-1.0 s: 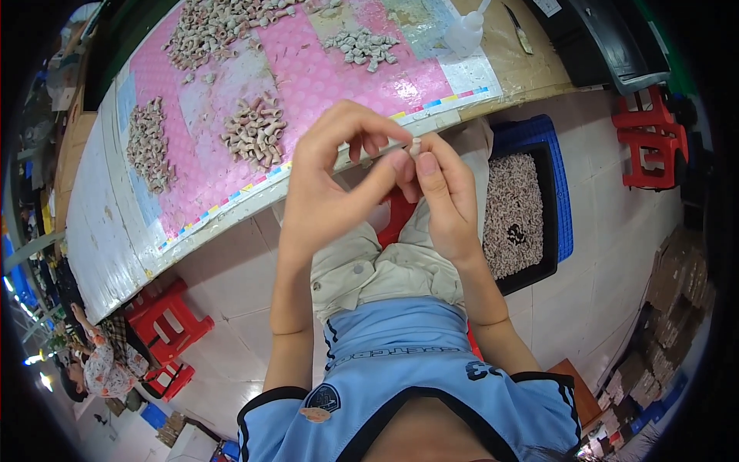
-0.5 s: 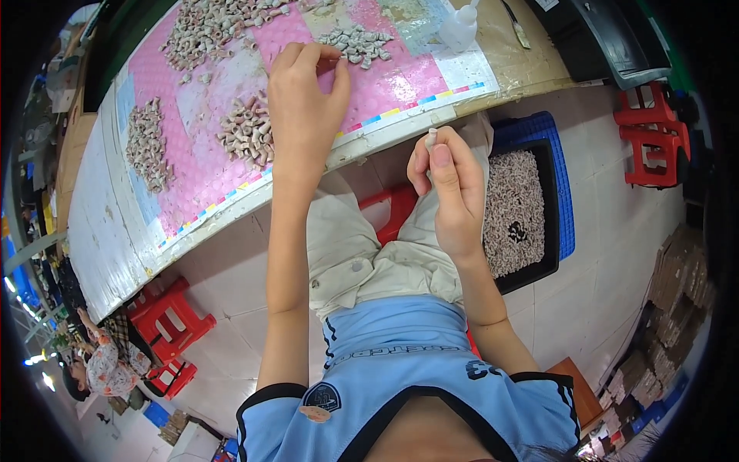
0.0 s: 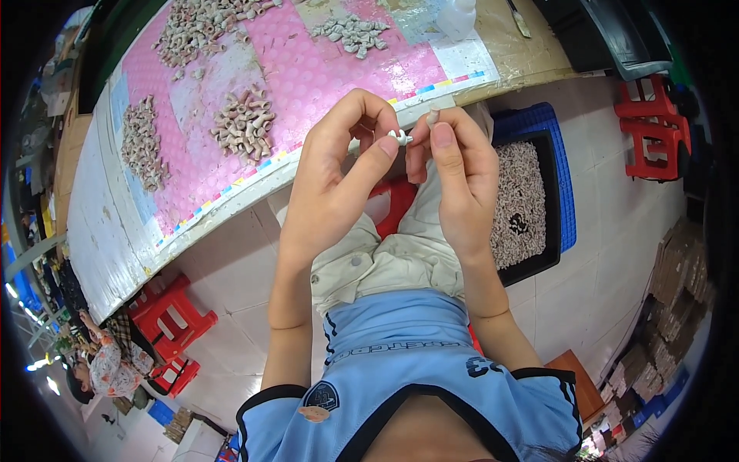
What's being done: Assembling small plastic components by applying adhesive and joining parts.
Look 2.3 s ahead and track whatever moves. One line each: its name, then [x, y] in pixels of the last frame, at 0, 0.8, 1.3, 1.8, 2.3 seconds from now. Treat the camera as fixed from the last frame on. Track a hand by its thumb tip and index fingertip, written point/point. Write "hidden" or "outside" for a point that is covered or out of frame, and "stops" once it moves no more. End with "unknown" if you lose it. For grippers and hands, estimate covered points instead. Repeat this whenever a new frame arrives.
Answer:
small beige plastic part: [432, 119] [421, 137] [420, 141] [407, 178] [410, 222]
small pale gray plastic part: [400, 137] [405, 147] [414, 155] [414, 190] [417, 231]
left hand: [395, 139]/[391, 134] [404, 156]/[398, 135] [408, 166]/[405, 138] [416, 211]/[420, 155] [410, 257]/[417, 207]
right hand: [438, 126]/[416, 140] [424, 147]/[409, 145] [415, 160]/[403, 160] [404, 194]/[398, 177] [429, 231]/[380, 210]

